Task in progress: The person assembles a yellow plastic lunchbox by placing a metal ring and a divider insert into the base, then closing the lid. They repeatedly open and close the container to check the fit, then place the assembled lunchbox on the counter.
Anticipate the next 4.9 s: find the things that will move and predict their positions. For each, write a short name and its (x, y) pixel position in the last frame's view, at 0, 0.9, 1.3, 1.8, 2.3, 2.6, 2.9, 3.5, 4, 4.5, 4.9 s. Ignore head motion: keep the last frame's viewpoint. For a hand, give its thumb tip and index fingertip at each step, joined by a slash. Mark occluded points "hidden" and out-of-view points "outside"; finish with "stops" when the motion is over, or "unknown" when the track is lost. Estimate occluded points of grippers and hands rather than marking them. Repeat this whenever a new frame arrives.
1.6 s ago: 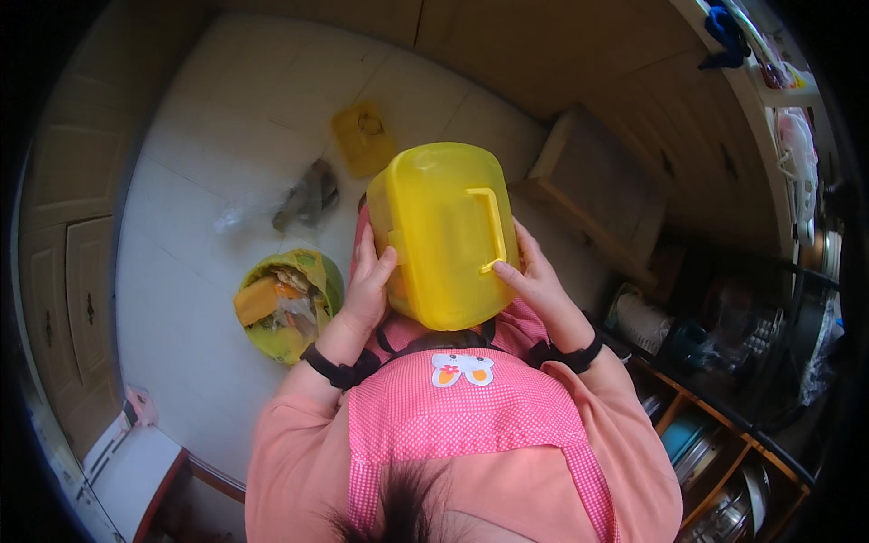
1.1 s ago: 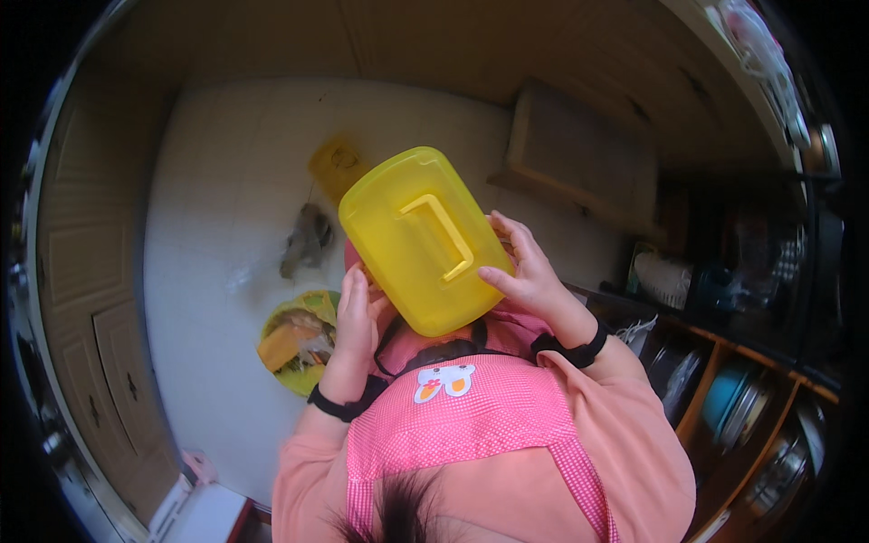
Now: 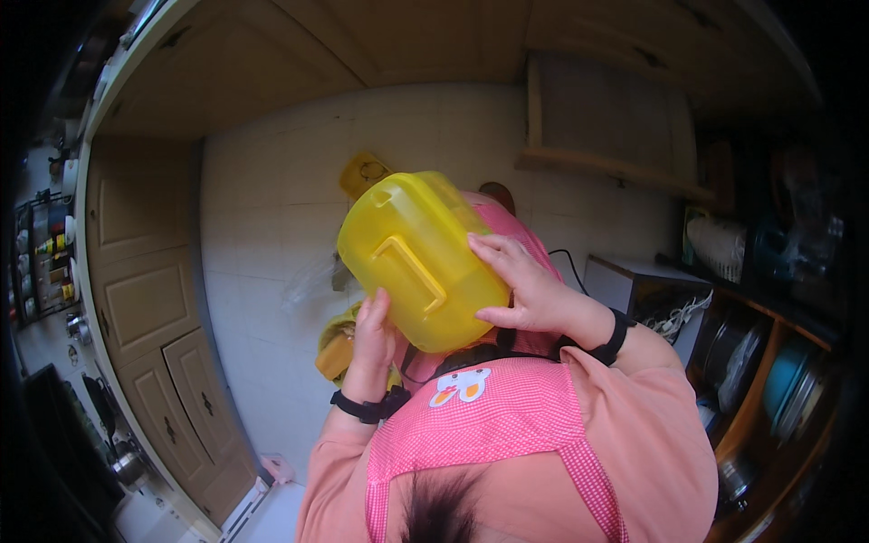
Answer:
translucent yellow plastic box with hinged lid: (422, 261) (466, 234) (484, 230) (482, 244) (473, 238) (472, 239) (475, 235) (487, 230) (484, 233) stops
left hand: (378, 287)/(394, 272) (427, 274)/(415, 251) (453, 264)/(418, 238) (461, 268)/(412, 250) (483, 270)/(423, 237) (487, 270)/(422, 238) (488, 277)/(419, 234) (499, 269)/(425, 235) (497, 271)/(423, 238) (495, 270)/(422, 238) (490, 276)/(417, 239)
right hand: (484, 316)/(472, 241) (539, 219)/(525, 190) (563, 209)/(540, 189) (548, 228)/(538, 211) (504, 249)/(498, 188) (505, 240)/(497, 180) (517, 228)/(510, 171) (521, 212)/(530, 169) (505, 221)/(528, 177) (504, 225)/(523, 178) (513, 217)/(525, 171)

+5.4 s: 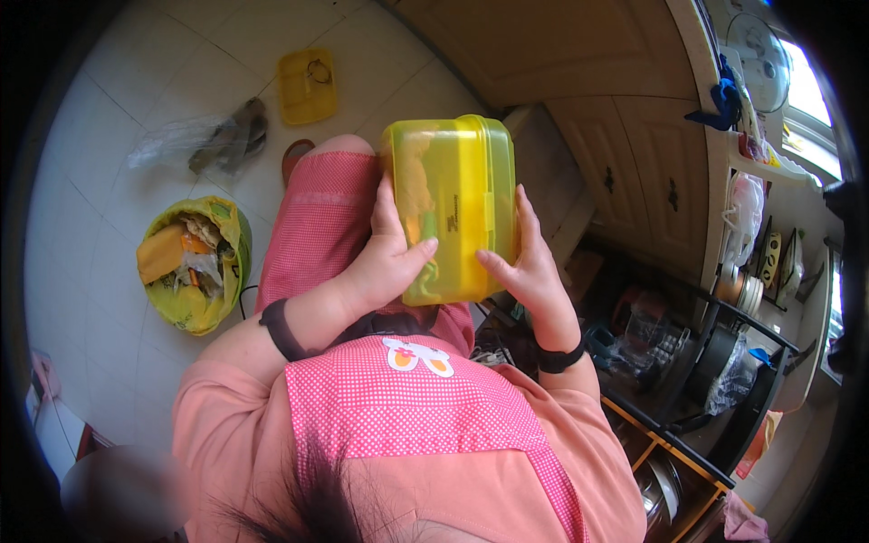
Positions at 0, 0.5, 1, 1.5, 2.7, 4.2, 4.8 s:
translucent yellow plastic box with hinged lid: (449, 209) (447, 202) (446, 199) (440, 208) (412, 227) (408, 230) (405, 229)
left hand: (431, 239)/(390, 168) (421, 219)/(391, 160) (416, 221)/(387, 164) (398, 182)/(352, 138) (355, 177)/(359, 115) (331, 196)/(340, 125) (335, 200)/(340, 131)
right hand: (473, 259)/(520, 188) (460, 291)/(513, 214) (456, 288)/(486, 224) (461, 295)/(488, 232) (460, 289)/(507, 209) (483, 250)/(491, 202) (483, 256)/(492, 203)

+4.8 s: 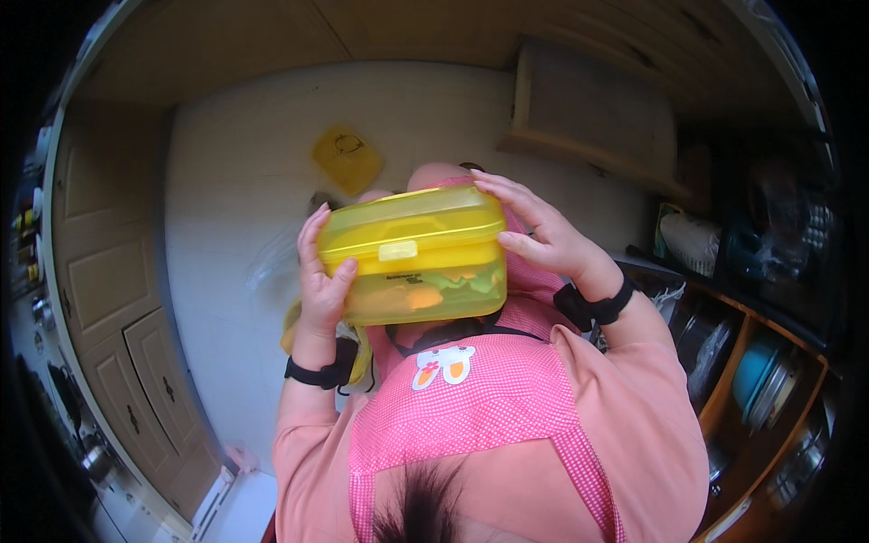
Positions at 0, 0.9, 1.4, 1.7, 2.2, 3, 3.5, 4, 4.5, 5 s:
translucent yellow plastic box with hinged lid: (411, 255) (398, 224) (412, 235) (418, 239) (417, 236) (396, 242) (377, 216) stops
left hand: (353, 261)/(327, 214) (349, 311)/(293, 241) (381, 308)/(324, 258) (367, 302)/(343, 262) (364, 297)/(336, 263) (375, 320)/(295, 247) (284, 233)/(261, 191) (282, 217)/(262, 183) (278, 216)/(261, 181) (286, 219)/(265, 181)
right hand: (501, 239)/(478, 184) (501, 259)/(490, 244) (498, 263)/(509, 190) (505, 254)/(506, 199) (505, 257)/(508, 196) (518, 222)/(504, 173) (495, 204)/(491, 181) (448, 231)/(431, 220) stops

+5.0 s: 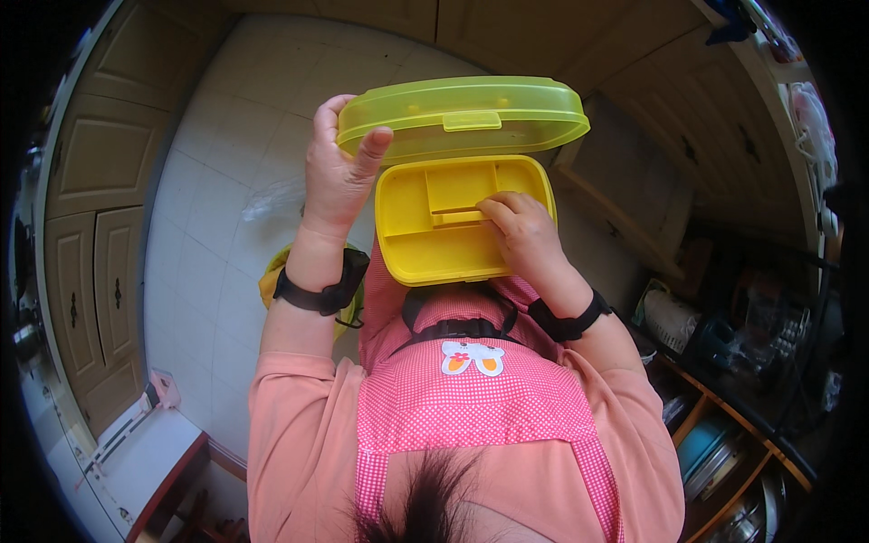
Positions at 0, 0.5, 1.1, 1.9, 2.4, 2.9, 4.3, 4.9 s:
translucent yellow plastic box with hinged lid: (463, 174) (462, 175) (462, 175) (462, 168) (463, 196) (458, 220) (434, 197) (433, 197)
left hand: (390, 134)/(357, 99) (387, 135)/(355, 100) (380, 142)/(352, 102) (380, 114)/(351, 92) (392, 217)/(353, 147) (421, 291)/(416, 248) (404, 194)/(386, 146) (408, 198)/(397, 153)
right hand: (490, 221)/(483, 207) (494, 224)/(482, 210) (497, 285)/(494, 265) (485, 280)/(469, 266) (502, 284)/(501, 266) (506, 284)/(545, 221) (482, 228)/(472, 226) (470, 226)/(459, 242)

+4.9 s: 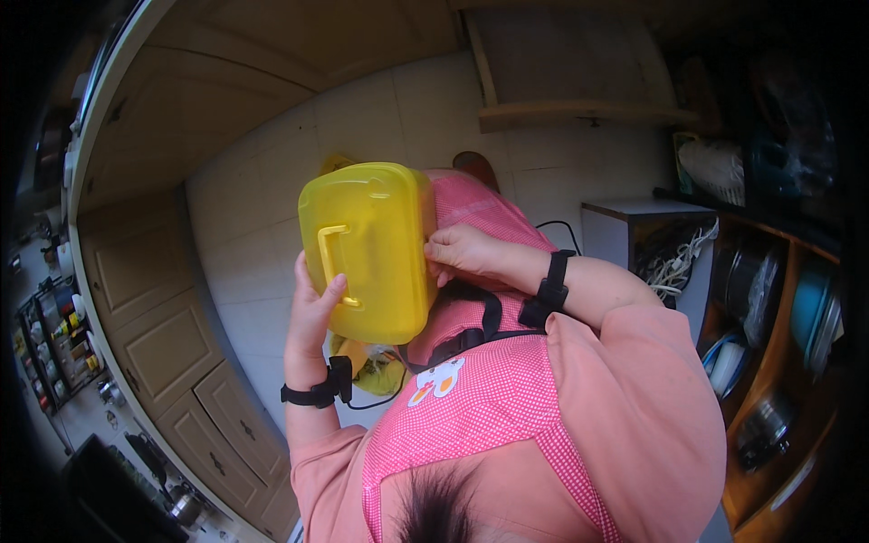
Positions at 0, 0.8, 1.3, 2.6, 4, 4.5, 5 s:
yellow divider tray with handle: hidden hidden (415, 247) (543, 133) (443, 155) (442, 152) (461, 150)
left hand: (342, 275)/(318, 242) (348, 275)/(309, 258) (323, 268)/(313, 249) (326, 273)/(314, 253) (339, 267)/(328, 258) (342, 273)/(325, 259) (333, 273)/(326, 258)
right hand: (419, 247)/(424, 264) (435, 243)/(431, 247) (435, 243)/(432, 251) (555, 169)/(557, 153) (417, 217)/(433, 162) (413, 217)/(431, 161) (431, 198)/(450, 153)

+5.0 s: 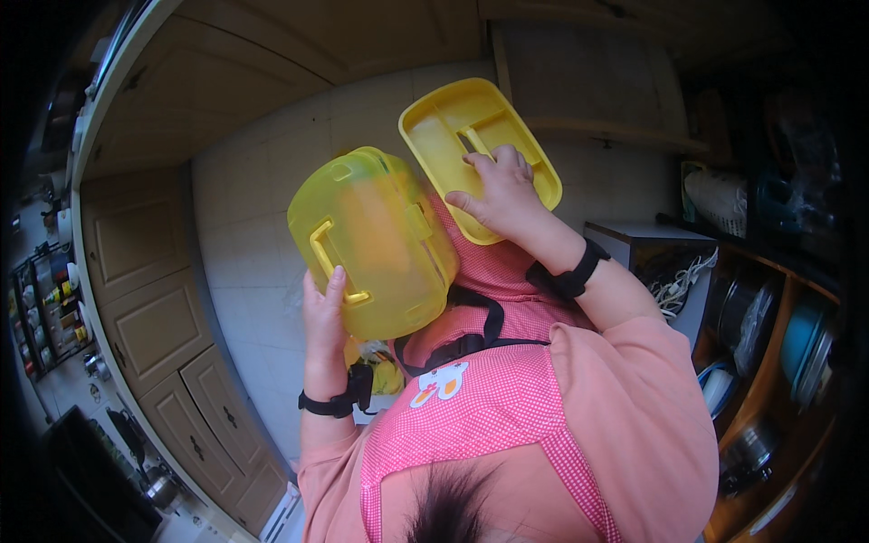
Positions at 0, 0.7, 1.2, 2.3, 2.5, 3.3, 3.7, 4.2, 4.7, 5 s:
translucent yellow plastic box with hinged lid: (372, 244) (376, 245) (388, 242) (394, 240) (390, 246) (395, 271) (394, 272) (391, 266) (377, 228) (375, 224)
yellow divider tray with handle: (479, 157) (477, 160) (501, 151) (517, 157) (515, 156) (547, 183) (527, 160) (526, 165) (526, 162) (513, 118)
left hand: (339, 268)/(331, 253) (346, 268)/(328, 250) (355, 270)/(317, 244) (321, 287)/(310, 257) (324, 306)/(309, 264) (371, 342)/(335, 294) (380, 333)/(351, 292) (345, 340)/(313, 279) (271, 289)/(308, 249) (274, 281)/(314, 243)
right hand: (445, 202)/(468, 160) (462, 197)/(466, 169) (490, 180)/(493, 153) (511, 177)/(509, 159) (518, 168)/(510, 160) (561, 187)/(538, 180) (549, 182)/(507, 164) (536, 192)/(495, 170) (548, 179)/(512, 145) (550, 126)/(525, 108)

